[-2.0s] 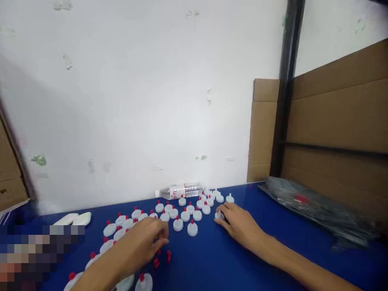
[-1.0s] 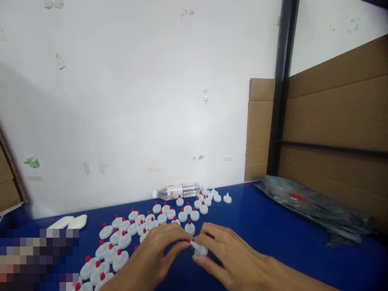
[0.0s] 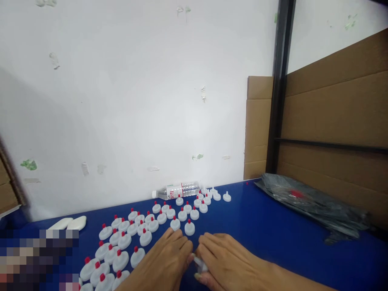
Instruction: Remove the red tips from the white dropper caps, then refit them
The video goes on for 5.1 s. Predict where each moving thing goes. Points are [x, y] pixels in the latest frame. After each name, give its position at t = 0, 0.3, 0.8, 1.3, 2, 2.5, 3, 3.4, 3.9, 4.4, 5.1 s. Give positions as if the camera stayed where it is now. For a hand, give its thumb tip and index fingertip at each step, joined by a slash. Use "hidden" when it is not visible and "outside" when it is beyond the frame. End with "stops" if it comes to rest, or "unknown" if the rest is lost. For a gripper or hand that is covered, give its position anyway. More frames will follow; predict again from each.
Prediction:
white dropper cap: [201, 264] [201, 270] [212, 214] [213, 217] [205, 215] stops
white dropper cap: [227, 197] [227, 197] [227, 197] [227, 197] [227, 197] [225, 203] [195, 244] [197, 245] [196, 237] [197, 233] [198, 248]
red tip: [199, 232] [205, 225] [212, 216] [209, 213] [206, 209] stops
left hand: [183, 256]/[192, 264] [185, 258]/[191, 267] [159, 223]/[163, 232] [161, 257]/[165, 251] [168, 234]/[171, 242] [170, 229]/[171, 235] [188, 237]/[192, 238] [190, 243]/[196, 245] [187, 239]/[194, 239] [187, 236]/[193, 231] [183, 245]/[189, 263]
right hand: [195, 281]/[202, 268] [191, 290]/[201, 271] [211, 216]/[206, 213] [212, 209]/[213, 210] [221, 203]/[222, 193] [224, 203]/[221, 202] [204, 249]/[187, 254] [208, 252]/[183, 259] [210, 246]/[187, 253] [201, 244]/[198, 237] [201, 263]/[199, 269]

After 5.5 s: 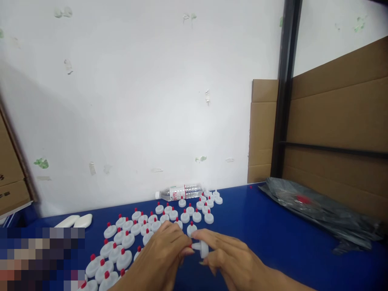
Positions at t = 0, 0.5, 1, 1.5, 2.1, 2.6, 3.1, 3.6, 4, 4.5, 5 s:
white dropper cap: [202, 248] [196, 246] [207, 229] [217, 214] stops
white dropper cap: [218, 200] [218, 200] [218, 200] [218, 200] [221, 195] [224, 191] [202, 245] [202, 253] [201, 257] [206, 220] [228, 206]
red tip: [190, 246] [181, 245] [216, 197] [216, 208] stops
left hand: [187, 246]/[186, 266] [187, 245]/[186, 264] [161, 246]/[160, 247] [159, 254]/[161, 261] [169, 232]/[176, 238] [173, 225]/[179, 230] [188, 241]/[199, 246] [192, 243]/[196, 249] [184, 254]/[190, 263] [171, 228]/[171, 241] [153, 267]/[159, 257]
right hand: [215, 262]/[210, 274] [208, 259]/[199, 266] [219, 206]/[214, 205] [221, 197]/[216, 193] [221, 201]/[219, 201] [224, 199]/[216, 194] [201, 256]/[196, 258] [198, 267]/[198, 268] [196, 274]/[204, 273] [208, 225]/[200, 222] [225, 201]/[224, 204]

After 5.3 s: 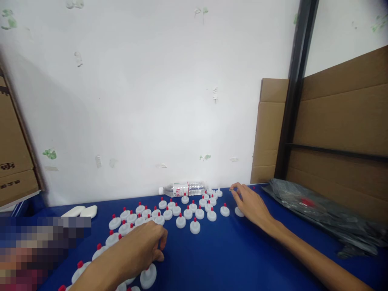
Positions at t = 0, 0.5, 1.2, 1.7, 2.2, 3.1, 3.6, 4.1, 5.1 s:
white dropper cap: [219, 192] [219, 192] [223, 192] [218, 211] [204, 242] [204, 239] [203, 240] [204, 259] [203, 226]
red tip: hidden hidden hidden [181, 215] [192, 232] [196, 240] [196, 242] [197, 260] [206, 236]
left hand: [157, 257]/[162, 253] [159, 255]/[163, 254] [163, 241]/[167, 246] [177, 215]/[181, 218] [195, 229]/[195, 234] [196, 240]/[199, 244] [199, 247]/[199, 231] [199, 273]/[205, 247] [191, 243]/[191, 233]
right hand: [233, 192]/[231, 193] [229, 192]/[222, 194] [225, 192]/[220, 192] [213, 215]/[213, 214] [199, 258]/[201, 237] [203, 250]/[205, 241] [202, 255]/[205, 247] [203, 276]/[201, 258] [209, 235]/[203, 231]

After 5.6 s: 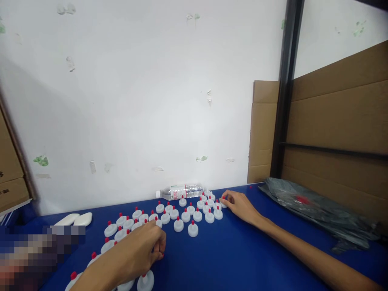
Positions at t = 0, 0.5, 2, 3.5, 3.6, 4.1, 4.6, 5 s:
white dropper cap: [209, 193] [210, 194] [199, 239] [212, 206] [214, 201] [224, 189] [221, 197] [221, 197]
red tip: hidden hidden [191, 236] [208, 203] [211, 203] hidden hidden hidden
left hand: [157, 256]/[162, 256] [163, 248]/[165, 249] [187, 235]/[189, 251] [145, 254]/[150, 257] [144, 256]/[151, 257] [144, 262]/[149, 270] [155, 239]/[158, 244] [167, 220]/[170, 226]
right hand: [221, 197]/[223, 200] [213, 198]/[207, 196] [209, 245]/[203, 258] [212, 210]/[208, 201] [214, 204]/[211, 197] [224, 186]/[224, 186] [220, 186]/[214, 190] [207, 189]/[208, 186]

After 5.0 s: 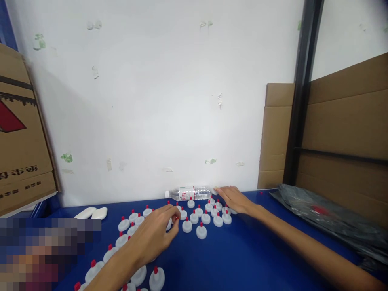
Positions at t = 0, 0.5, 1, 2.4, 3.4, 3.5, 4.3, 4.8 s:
white dropper cap: [215, 192] [213, 220] [205, 246] [204, 251] [203, 243] [210, 206] hidden hidden
red tip: hidden [188, 219] [197, 227] hidden [197, 234] [207, 202] hidden hidden
left hand: [177, 220]/[180, 225] [192, 218]/[193, 223] [199, 227]/[201, 233] [197, 238]/[190, 251] [194, 227]/[193, 238] [186, 215]/[184, 228] [149, 224]/[152, 210] [120, 263]/[123, 235]
right hand: [215, 192]/[216, 189] [214, 212]/[211, 224] [203, 255]/[200, 247] [209, 259]/outside [203, 254]/[188, 240] [212, 217]/[201, 207] [223, 186]/[214, 192] [209, 200]/[205, 198]

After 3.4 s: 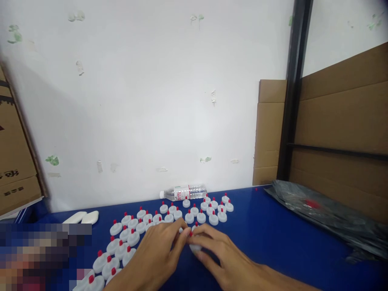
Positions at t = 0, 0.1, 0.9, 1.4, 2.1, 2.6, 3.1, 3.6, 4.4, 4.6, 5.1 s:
white dropper cap: [213, 219] [213, 219] [213, 219] [213, 219] [204, 233] hidden hidden hidden hidden hidden hidden
white dropper cap: [222, 217] [222, 217] [222, 217] [222, 223] [214, 231] stops
white dropper cap: [195, 246] [203, 207] hidden hidden hidden hidden hidden hidden hidden hidden hidden
red tip: [191, 234] [201, 202] hidden hidden hidden hidden hidden hidden hidden hidden hidden
white dropper cap with red tip: [149, 283] [149, 283] [149, 283] [149, 283] [166, 266] hidden hidden hidden hidden hidden hidden
left hand: [188, 228]/[187, 239] [179, 216]/[178, 230] [141, 228]/[145, 212] [112, 269]/[115, 239] [141, 215]/[144, 204] [132, 206]/[141, 206] [132, 204]/[143, 203] [131, 204]/[144, 202] [134, 203]/[146, 203] [136, 204]/[147, 204] [143, 205]/[144, 203]
right hand: [197, 256]/[181, 242] [206, 216]/[195, 207] [218, 184]/[210, 190] [204, 199]/[200, 197] [204, 196]/[195, 199] [167, 287]/[159, 271] unknown

